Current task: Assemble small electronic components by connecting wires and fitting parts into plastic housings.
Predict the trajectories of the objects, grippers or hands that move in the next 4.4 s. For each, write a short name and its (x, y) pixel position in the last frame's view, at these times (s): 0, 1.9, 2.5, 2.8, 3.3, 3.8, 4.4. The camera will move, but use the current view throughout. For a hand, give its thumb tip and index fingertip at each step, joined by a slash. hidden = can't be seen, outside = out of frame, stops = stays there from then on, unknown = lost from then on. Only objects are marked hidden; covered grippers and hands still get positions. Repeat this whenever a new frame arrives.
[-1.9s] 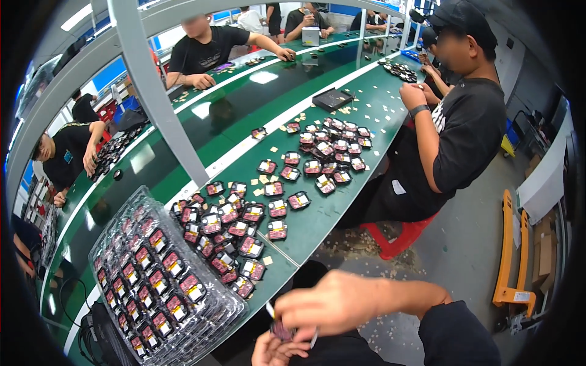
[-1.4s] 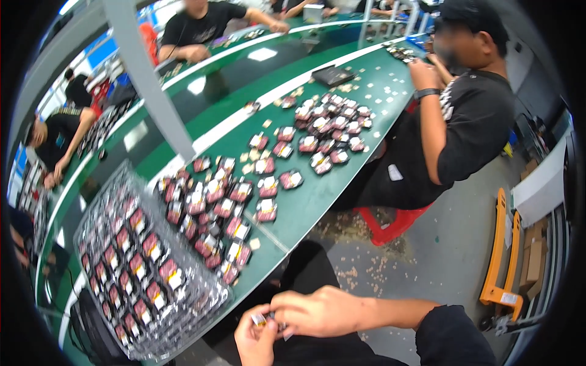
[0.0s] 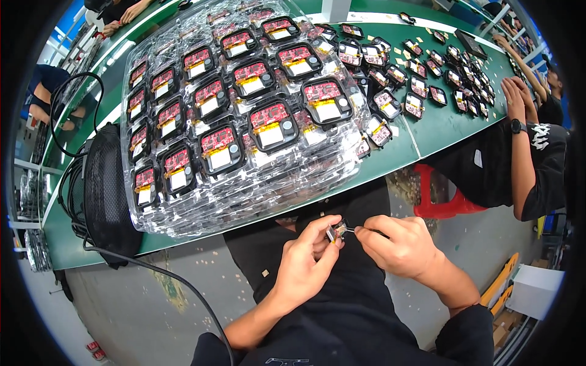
black housing with red circuit board and battery: (336, 231) (334, 226) (334, 224) (327, 221) (322, 224) (319, 221) (317, 220)
metal tweezers: (353, 231) (350, 227) (351, 228) (365, 225) hidden hidden hidden
small tan adhesive backing paper: (340, 231) (338, 226) (339, 228) (353, 222) hidden hidden hidden
left hand: (337, 241)/(337, 218) (333, 236)/(333, 213) (334, 232)/(332, 208) (324, 227)/(321, 205) (319, 228)/(318, 208) (313, 229)/(314, 208) (315, 223)/(315, 203)
right hand: (365, 237)/(365, 232) (361, 232)/(364, 230) (359, 233)/(359, 226) (368, 234)/(365, 218) (355, 213)/(350, 197) (332, 223)/(330, 210) (333, 222)/(331, 213)

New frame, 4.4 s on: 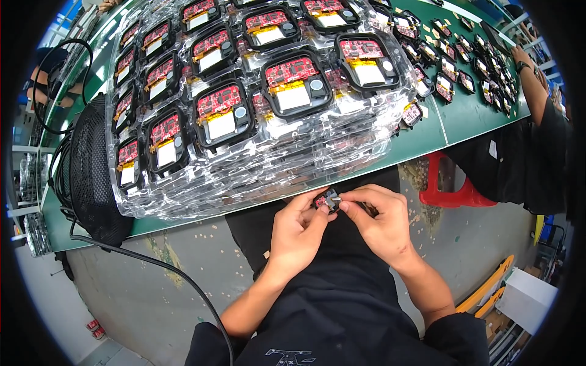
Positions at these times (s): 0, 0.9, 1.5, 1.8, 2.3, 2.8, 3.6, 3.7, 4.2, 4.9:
black housing with red circuit board and battery: (328, 201) (331, 200) (330, 197) (332, 198) (333, 198) (349, 214) hidden hidden hidden hidden
black housing with red circuit board and battery: hidden hidden hidden hidden hidden outside outside outside (436, 6) (362, 227)
left hand: (326, 205)/(327, 182) (329, 206)/(329, 180) (326, 199)/(330, 179) (330, 203)/(332, 180) (331, 205)/(331, 180) (344, 224)/(344, 189) (356, 242)/(349, 209) (354, 243)/(348, 211) (342, 249)/(340, 223) (348, 227)/(364, 200)
right hand: (346, 205)/(344, 195) (349, 200)/(349, 193) (349, 200)/(348, 193) (349, 198)/(348, 192) (346, 196)/(348, 188) (361, 214)/(361, 205) (455, 31)/(451, 28) (454, 26)/(452, 20) (430, 9)/(434, 5) (380, 235)/(368, 227)

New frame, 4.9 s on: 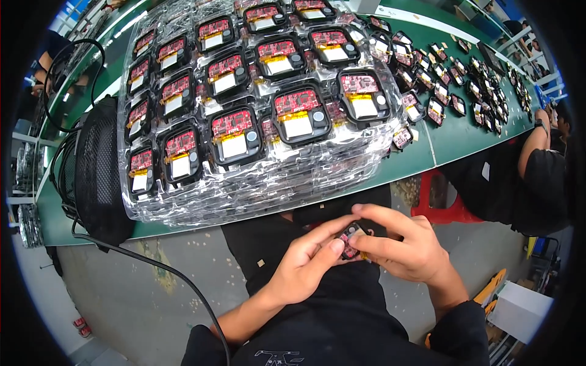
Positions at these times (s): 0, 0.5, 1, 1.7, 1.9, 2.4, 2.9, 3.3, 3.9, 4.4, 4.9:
black housing with red circuit board and battery: (351, 242) (328, 224) (325, 228) (325, 229) (325, 228) (324, 231) (325, 244) (321, 239) (322, 241) (327, 251) (330, 255)
metal tweezers: hidden hidden (358, 237) (357, 231) (358, 235) (343, 226) (344, 236) (339, 231) (340, 233) (344, 239) (350, 242)
left hand: (338, 242)/(354, 217) (325, 226)/(330, 204) (318, 223)/(328, 208) (324, 233)/(329, 210) (323, 233)/(327, 209) (319, 239)/(323, 210) (318, 249)/(327, 224) (315, 244)/(324, 221) (317, 246)/(325, 223) (324, 254)/(332, 229) (325, 258)/(336, 235)
right hand: (367, 250)/(356, 242) (381, 254)/(354, 226) (362, 249)/(351, 219) (361, 242)/(353, 220) (362, 246)/(363, 231) (369, 236)/(358, 222) (364, 232)/(363, 225) (365, 232)/(359, 223) (359, 234)/(357, 227) (360, 239)/(363, 233) (363, 243)/(365, 235)

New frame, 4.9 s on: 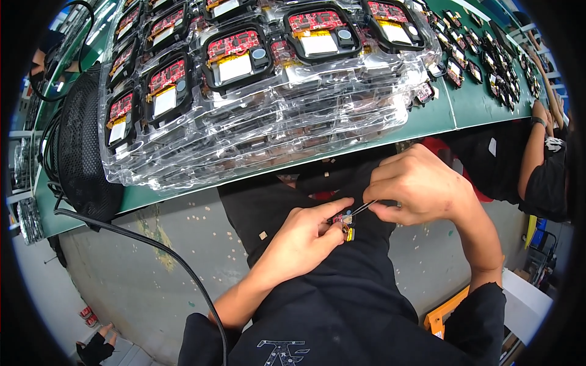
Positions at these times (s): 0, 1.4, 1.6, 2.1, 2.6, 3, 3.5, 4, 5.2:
black housing with red circuit board and battery: (342, 222) (337, 213) (336, 210) (335, 208) (337, 208) (336, 206) (335, 207) (342, 224) (322, 195)
metal tweezers: (365, 207) (359, 203) (357, 200) (358, 202) (360, 203) (361, 205) (359, 202) (361, 213) (366, 188)
left hand: (336, 227)/(348, 201) (332, 220)/(342, 196) (331, 215)/(339, 191) (331, 215)/(340, 190) (333, 215)/(341, 190) (333, 213)/(340, 189) (332, 213)/(339, 187) (334, 226)/(346, 204) (324, 198)/(324, 177)
right hand: (380, 209)/(382, 200) (379, 209)/(385, 199) (378, 205)/(380, 199) (380, 204)/(381, 200) (381, 204)/(384, 202) (381, 207)/(382, 204) (382, 203)/(381, 199) (380, 213)/(383, 205) (344, 193)/(347, 189)

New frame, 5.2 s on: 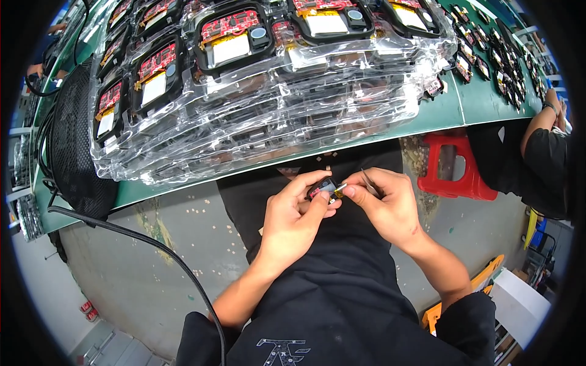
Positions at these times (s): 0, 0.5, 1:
metal tweezers: (370, 184) (368, 200) (368, 189)

